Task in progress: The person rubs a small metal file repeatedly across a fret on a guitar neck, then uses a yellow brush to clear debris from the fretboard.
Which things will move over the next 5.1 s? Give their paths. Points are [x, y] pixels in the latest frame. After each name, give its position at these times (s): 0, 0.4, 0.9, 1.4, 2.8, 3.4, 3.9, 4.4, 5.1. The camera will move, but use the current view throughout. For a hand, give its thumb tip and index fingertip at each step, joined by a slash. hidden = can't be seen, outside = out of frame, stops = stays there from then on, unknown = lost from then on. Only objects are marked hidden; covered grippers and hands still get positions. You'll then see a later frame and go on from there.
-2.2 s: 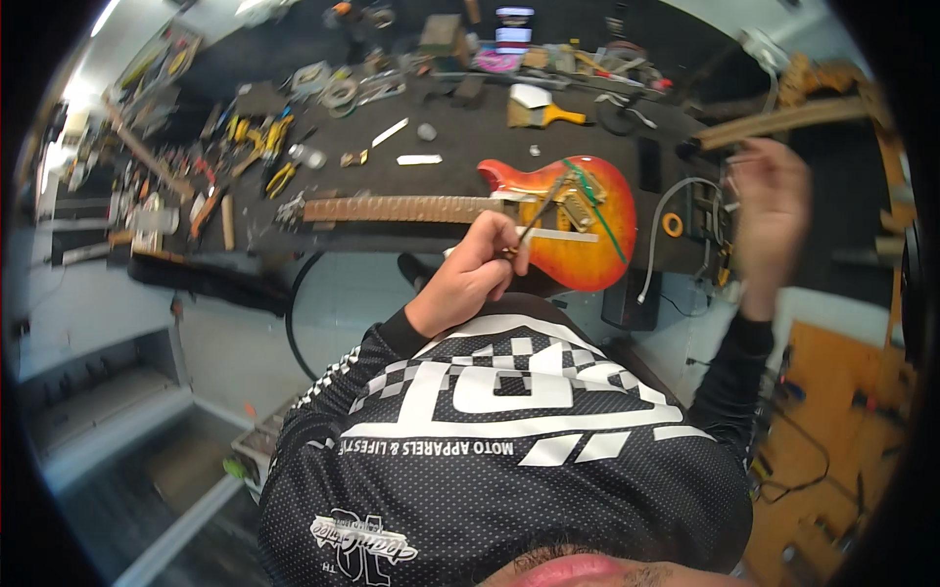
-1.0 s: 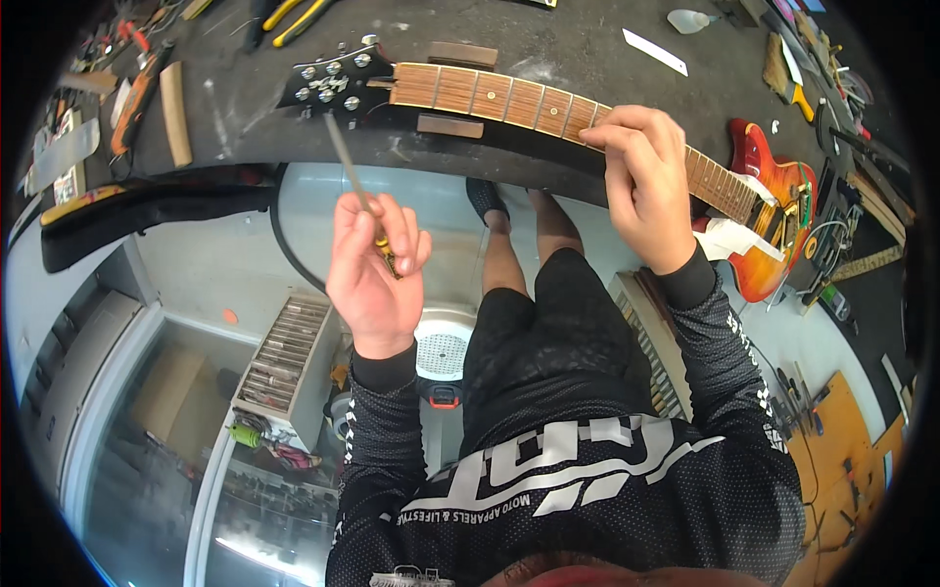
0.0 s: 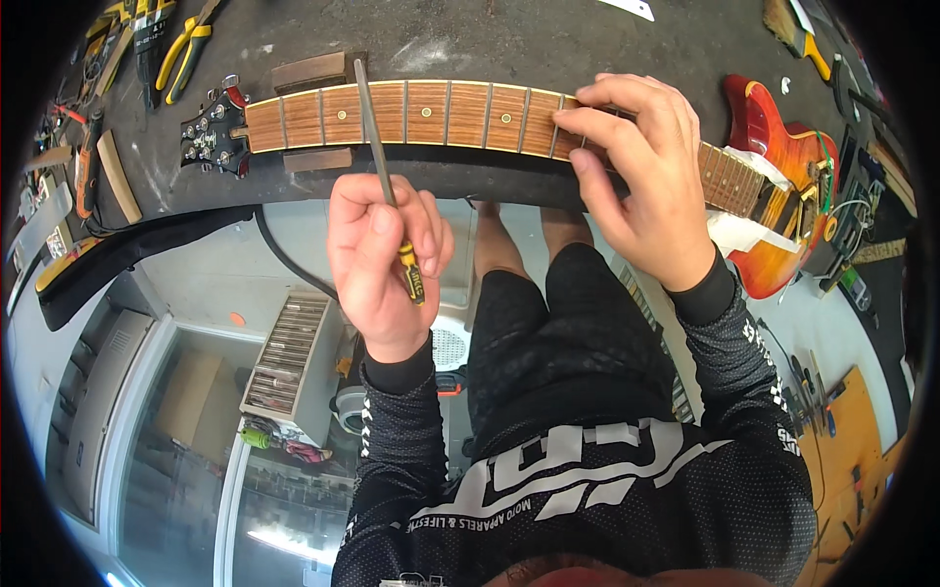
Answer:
small metal file with yellow-black handle: [386, 183] [397, 181] [498, 147] [503, 155] [506, 171] [508, 132] [503, 183] [495, 202] [505, 185]
left hand: [375, 212]/[398, 199] [403, 216]/[380, 190] [496, 204]/[491, 166] [498, 208]/[495, 168] [496, 217]/[505, 180] [502, 194]/[510, 152] [496, 221]/[504, 182] [485, 241]/[494, 211] [493, 221]/[506, 187]
right hand: [588, 154]/[566, 119] [567, 202]/[531, 192] [565, 154]/[556, 97] stops

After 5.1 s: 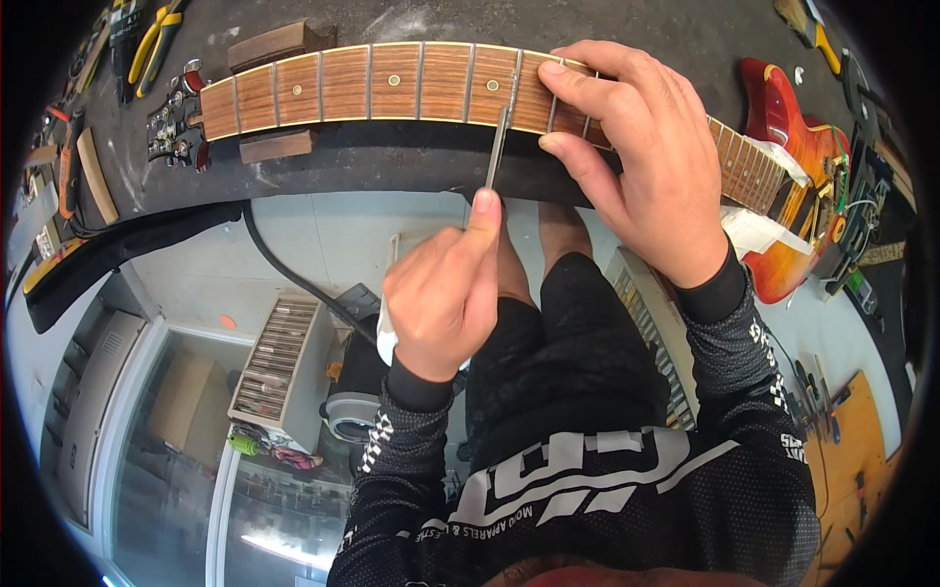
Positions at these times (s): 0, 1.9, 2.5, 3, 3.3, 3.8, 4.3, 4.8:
small metal file with yellow-black handle: [492, 175] [483, 196] [493, 148] [491, 141] [499, 110] [494, 164] [498, 119] [495, 158]
left hand: [479, 218]/[492, 176] [472, 239]/[482, 205] [481, 216]/[496, 158] [478, 212]/[489, 166] [484, 182]/[496, 138] [477, 217]/[492, 179] [485, 194]/[503, 127] [482, 221]/[495, 164]

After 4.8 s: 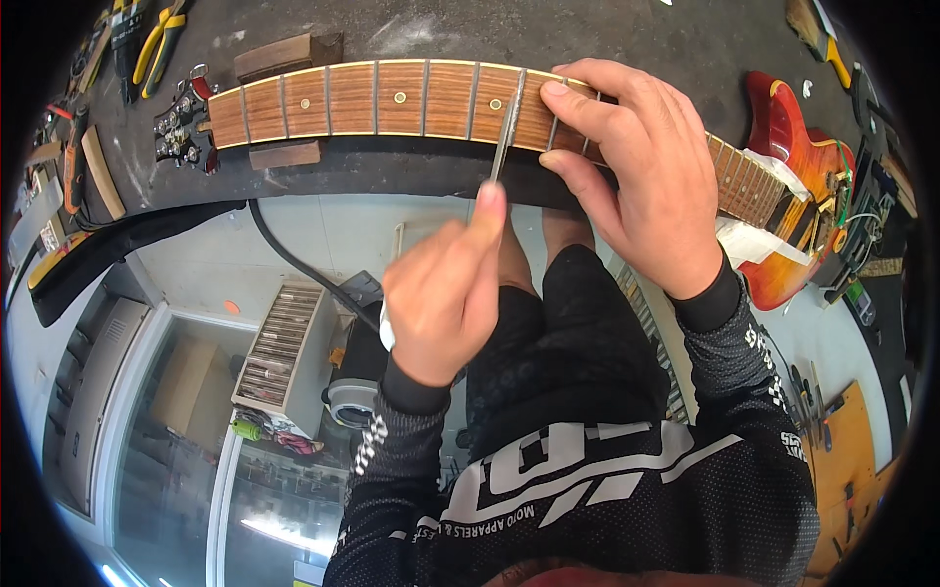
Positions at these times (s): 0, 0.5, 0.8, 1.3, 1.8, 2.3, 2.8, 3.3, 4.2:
small metal file with yellow-black handle: [498, 166] [502, 105] [501, 130] [501, 147] [508, 95] [497, 178] [510, 103] [498, 198] [500, 159]
left hand: [484, 225]/[497, 174] [487, 183]/[505, 125] [488, 201]/[502, 143] [485, 216]/[504, 162] [496, 173]/[510, 110] [482, 233]/[500, 185] [495, 189]/[512, 125] [483, 251]/[499, 208] [485, 225]/[499, 176]

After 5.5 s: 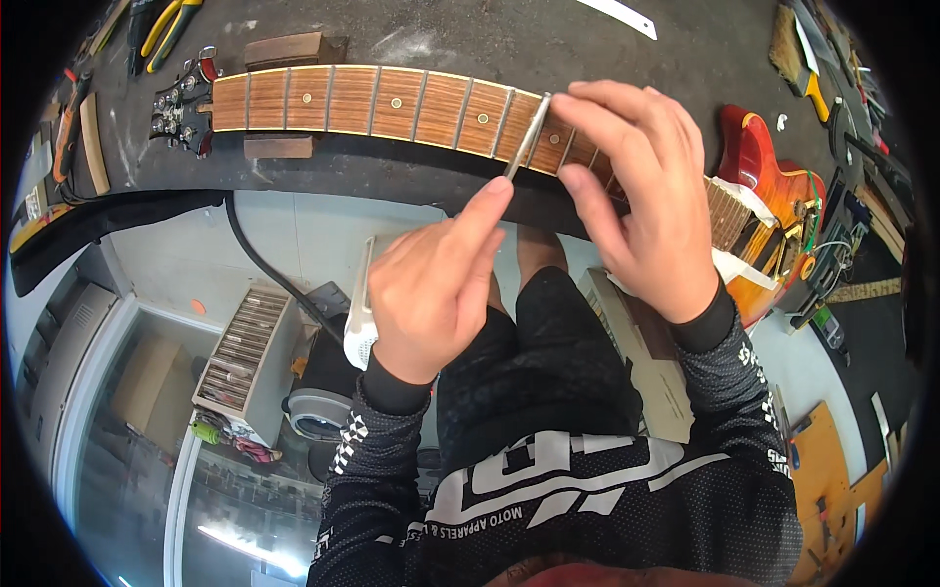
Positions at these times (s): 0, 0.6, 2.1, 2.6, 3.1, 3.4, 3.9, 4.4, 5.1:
small metal file with yellow-black handle: [514, 164] [499, 175] [500, 167] [498, 178] [487, 214] [507, 153] [500, 169] [501, 170] [510, 147]
left hand: [487, 230]/[496, 178] [479, 230]/[491, 182] [480, 227]/[498, 176] [479, 234]/[497, 182] [471, 264]/[484, 220] [482, 225]/[502, 171] [480, 230]/[498, 180] [480, 231]/[499, 180] [485, 224]/[503, 172]
right hand: [576, 170]/[560, 104] [581, 187]/[522, 145] stops

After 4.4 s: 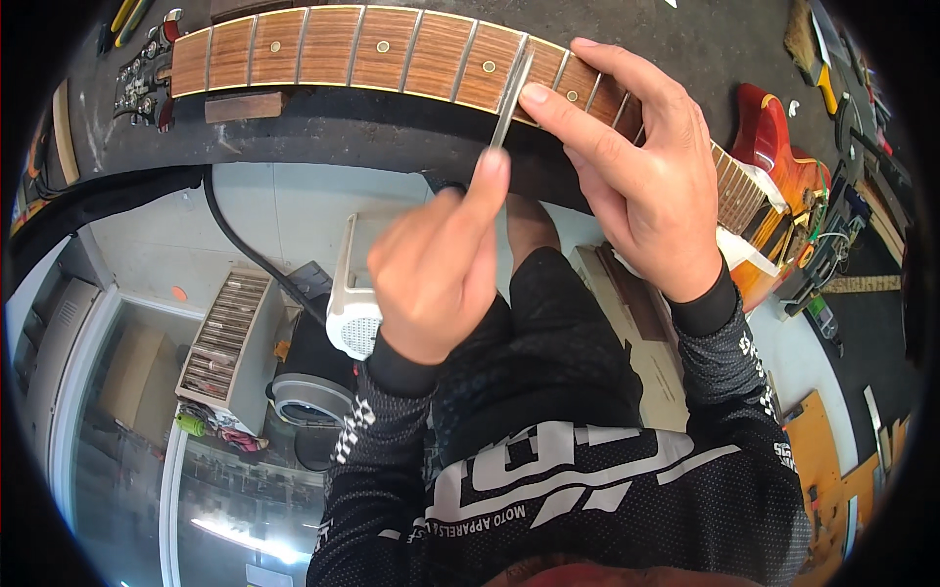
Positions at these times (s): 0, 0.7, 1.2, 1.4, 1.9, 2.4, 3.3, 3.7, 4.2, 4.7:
small metal file with yellow-black handle: [501, 132] [512, 107] [499, 139] [498, 147] [491, 155] [514, 95] [512, 75] [513, 83] [500, 124] [507, 103]
left hand: [475, 203]/[501, 141] [480, 194]/[506, 132] [473, 206]/[498, 149] [475, 206]/[498, 147] [468, 218]/[489, 163] [483, 182]/[511, 115] [482, 179]/[512, 111] [482, 180]/[513, 115] stops

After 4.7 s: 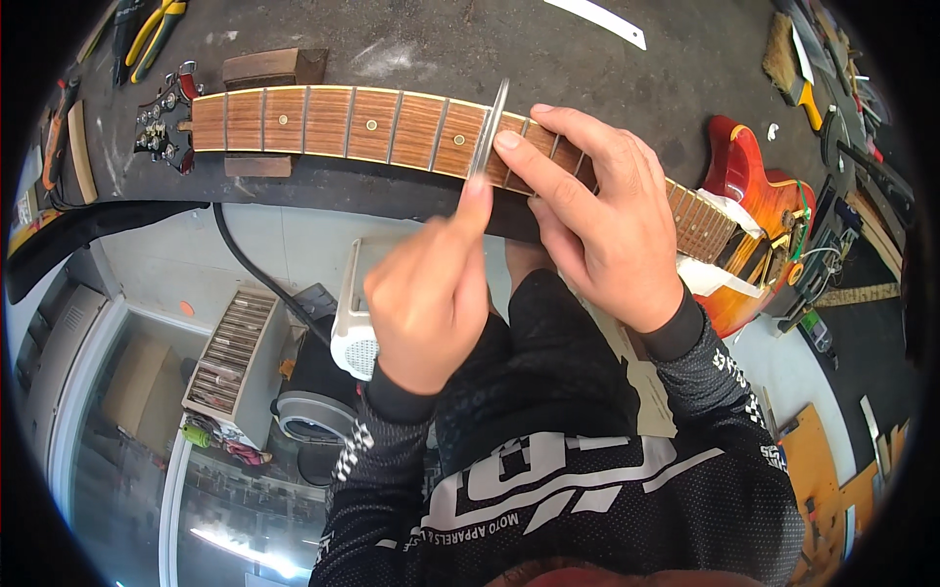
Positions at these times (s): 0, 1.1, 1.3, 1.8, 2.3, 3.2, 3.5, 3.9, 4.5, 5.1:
small metal file with yellow-black handle: [482, 160] [470, 216] [484, 150] [474, 193] [488, 134] [471, 209] [474, 194] [469, 212] [468, 218] [477, 190]
left hand: [461, 233]/[481, 179] [462, 246]/[480, 196] [461, 236]/[480, 184] [457, 243]/[476, 194] [464, 223]/[484, 154] [454, 256]/[473, 201] [455, 252]/[473, 197] [452, 264]/[468, 210] [446, 272]/[461, 231] [455, 258]/[466, 203]

